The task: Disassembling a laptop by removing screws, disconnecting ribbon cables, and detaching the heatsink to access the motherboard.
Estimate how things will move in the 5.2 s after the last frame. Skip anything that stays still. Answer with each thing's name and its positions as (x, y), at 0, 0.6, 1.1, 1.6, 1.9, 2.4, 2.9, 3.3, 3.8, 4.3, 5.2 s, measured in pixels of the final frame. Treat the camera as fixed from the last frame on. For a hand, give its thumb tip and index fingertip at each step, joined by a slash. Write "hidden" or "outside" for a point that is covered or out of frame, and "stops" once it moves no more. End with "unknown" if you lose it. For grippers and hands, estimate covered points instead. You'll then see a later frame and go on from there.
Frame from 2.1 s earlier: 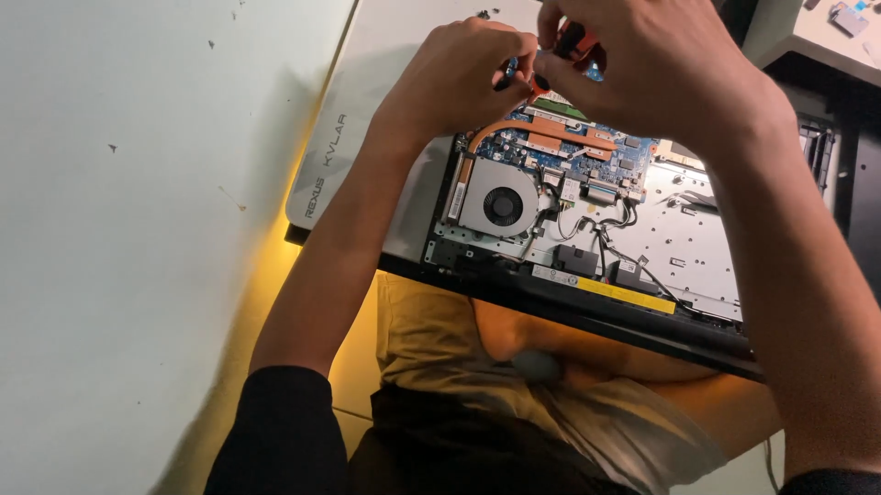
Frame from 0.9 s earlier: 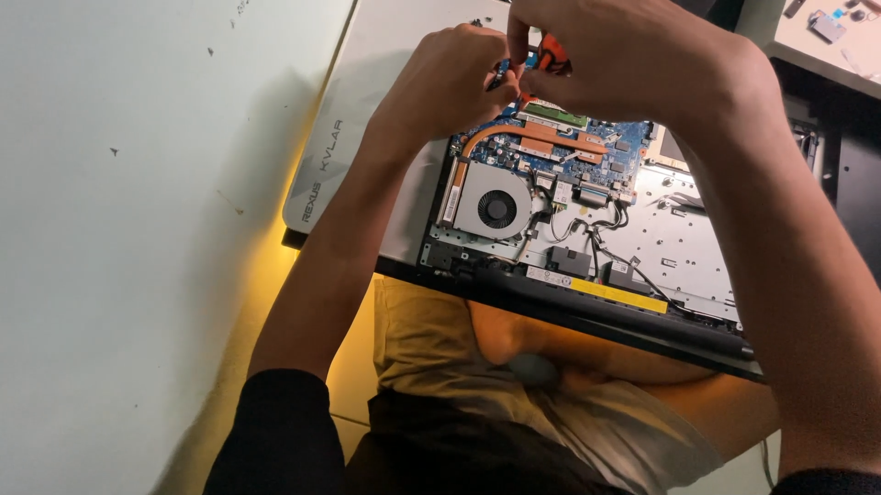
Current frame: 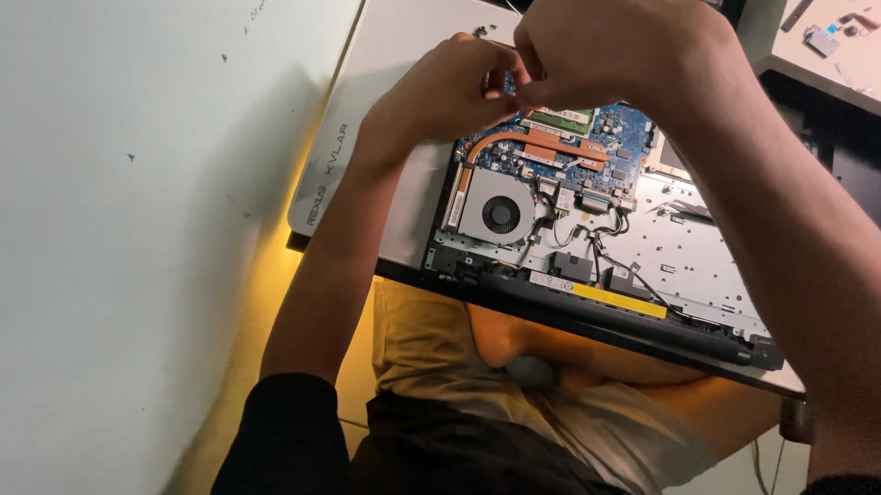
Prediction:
orange and black screwdriver: (540, 78) (533, 82) (547, 77) (536, 72) (529, 69) (519, 65) (548, 60) (540, 64) (549, 63) (534, 66) (544, 61)
left hand: (508, 104)/(514, 107) (501, 116)/(515, 128) (505, 112)/(513, 126) (502, 113)/(494, 120) (499, 110)/(477, 118) (489, 112)/(488, 123) (504, 109)/(516, 124) (505, 115)/(517, 117) (497, 105)/(511, 96) (500, 106)/(506, 102) (503, 114)/(511, 115)
right hand: (528, 94)/(568, 92) (515, 111)/(510, 96) (547, 70)/(568, 84) (515, 94)/(558, 92) (522, 97)/(558, 102) (509, 61)/(517, 54) (525, 35)/(562, 56) (525, 66)/(547, 60) (522, 48)/(556, 49) (506, 99)/(534, 61) (522, 83)/(547, 39)

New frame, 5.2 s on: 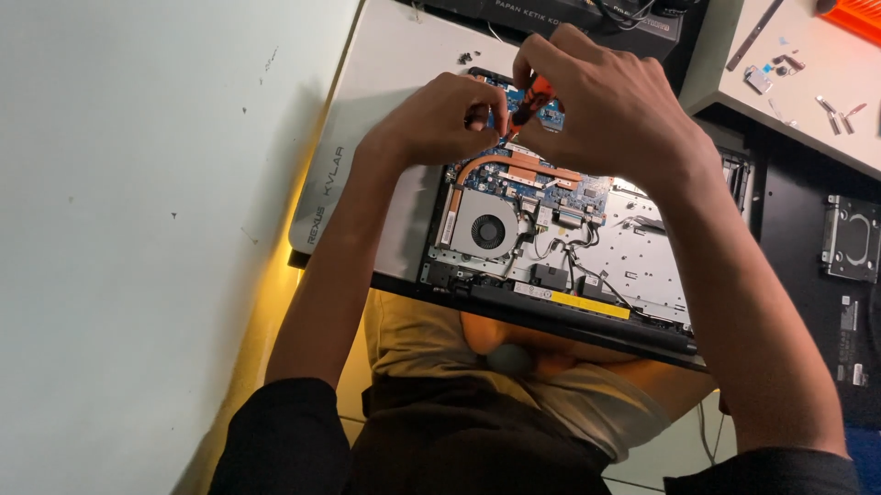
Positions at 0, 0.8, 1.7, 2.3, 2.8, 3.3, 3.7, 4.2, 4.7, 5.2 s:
orange and black screwdriver: (530, 102) (534, 106) (545, 108) (532, 109) (546, 114) (582, 121) (609, 126) stops
left hand: (491, 140)/(499, 142) (492, 137)/(495, 144) (490, 151)/(485, 152) (480, 162)/(472, 156) (486, 163)/(481, 159) (488, 164)/(490, 168) (494, 166)/(493, 160) (492, 164)/(490, 162) stops
right hand: (511, 121)/(533, 81) (518, 112)/(522, 82) (511, 112)/(540, 79) (517, 115)/(527, 84) (526, 102)/(547, 87) unknown

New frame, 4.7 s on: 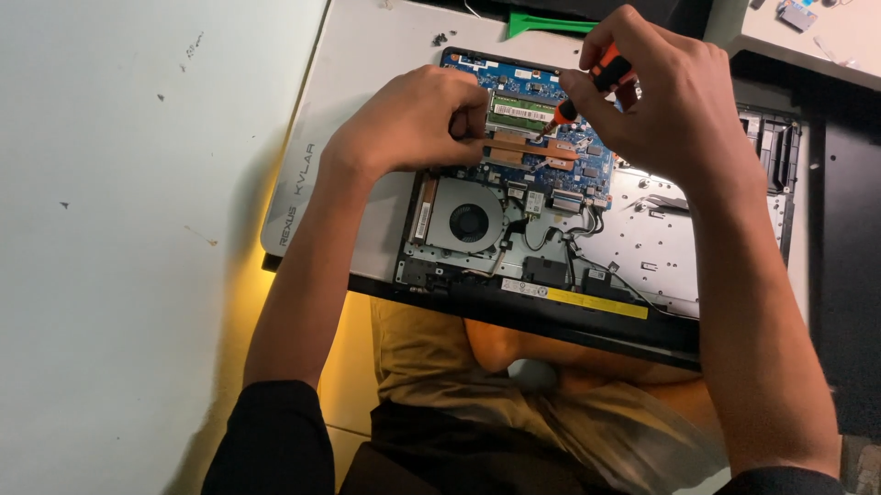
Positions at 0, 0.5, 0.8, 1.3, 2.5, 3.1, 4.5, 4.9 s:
orange and black screwdriver: (592, 85) (592, 86) (593, 85) (550, 122) (550, 109) (552, 127) (574, 84) (575, 84)
left hand: (468, 145)/(466, 145) (467, 147)/(463, 146) (478, 139)/(476, 136) (510, 144)/(521, 117) (523, 142)/(525, 128) (529, 118)/(542, 121) (528, 110)/(553, 125) (531, 102)/(545, 120)
right hand: (565, 81)/(592, 62) (566, 81)/(592, 63) (567, 78)/(595, 63) (553, 81)/(618, 100) (557, 112)/(575, 112) (559, 107)/(602, 120) (547, 89)/(566, 72) (545, 103)/(557, 67)

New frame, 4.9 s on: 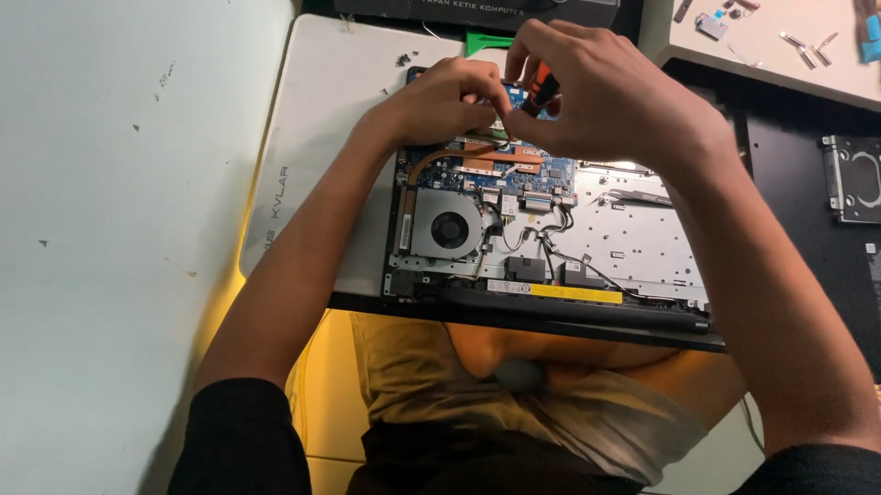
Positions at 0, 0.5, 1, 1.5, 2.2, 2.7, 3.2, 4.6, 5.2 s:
orange and black screwdriver: (538, 94) (542, 85) (537, 87) (535, 87) (529, 85) (527, 90) (625, 53) (628, 77) (684, 134)
copper heatsink with heat pipe: (469, 154) (469, 154) (469, 154) (469, 154) (469, 154) (469, 154) (473, 151) (443, 88) (509, 63)
left hand: (497, 113)/(512, 129) (506, 102)/(508, 104) (496, 109)/(507, 115) (506, 112)/(511, 119) (499, 113)/(500, 116) (507, 120)/(509, 122) (451, 155)/(442, 149) (427, 82)/(423, 74) (483, 64)/(473, 61)
right hand: (513, 112)/(521, 80) (493, 94)/(532, 55) (519, 105)/(535, 77) (513, 94)/(534, 76) (500, 107)/(529, 75) (528, 97)/(528, 74) (610, 36)/(629, 36) (625, 47)/(644, 53) (658, 71)/(675, 113)

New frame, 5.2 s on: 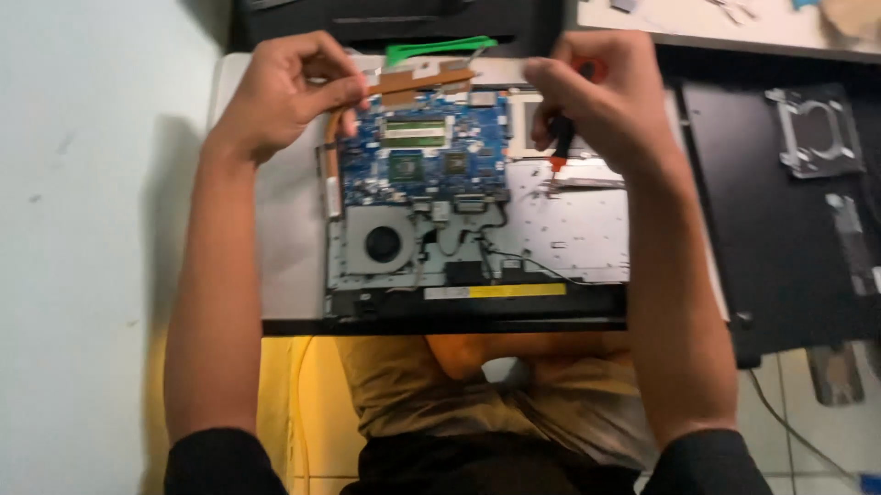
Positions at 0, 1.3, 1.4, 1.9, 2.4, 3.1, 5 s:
orange and black screwdriver: (567, 121) (862, 253) (860, 247) (878, 232) (858, 206) (829, 170) hidden
copper heatsink with heat pipe: (383, 87) (833, 103) (830, 97) (832, 89) (819, 87) (788, 101) (788, 101)
left hand: (365, 90)/(357, 89) (430, 157)/(436, 149) stops
right hand: (526, 65)/(553, 102) (869, 161)/(839, 181) (871, 154)/(839, 172) (867, 150)/(854, 163) (759, 146)/(813, 108) (764, 153)/(806, 138) unknown

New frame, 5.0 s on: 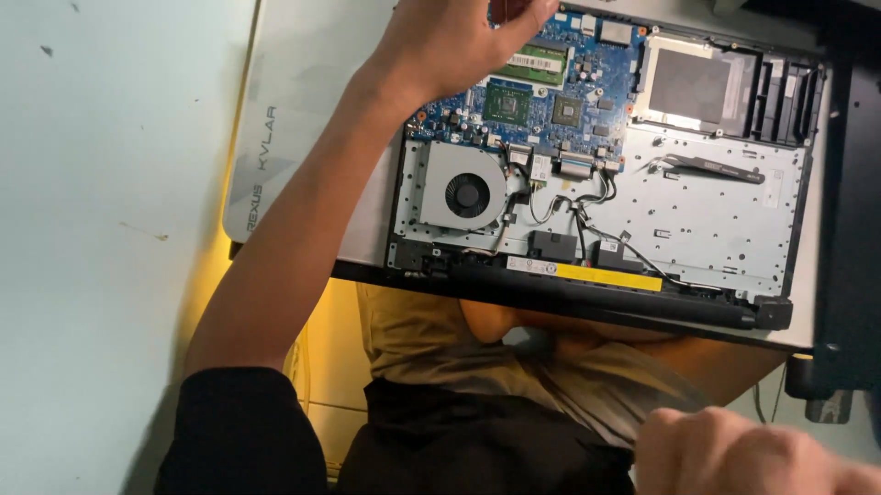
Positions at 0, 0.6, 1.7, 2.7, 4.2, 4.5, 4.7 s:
orange and black screwdriver: hidden (683, 59) (611, 41) (340, 73) (335, 103) stops
black tweezers: (709, 168) (709, 168) (709, 168) (636, 155) hidden hidden hidden

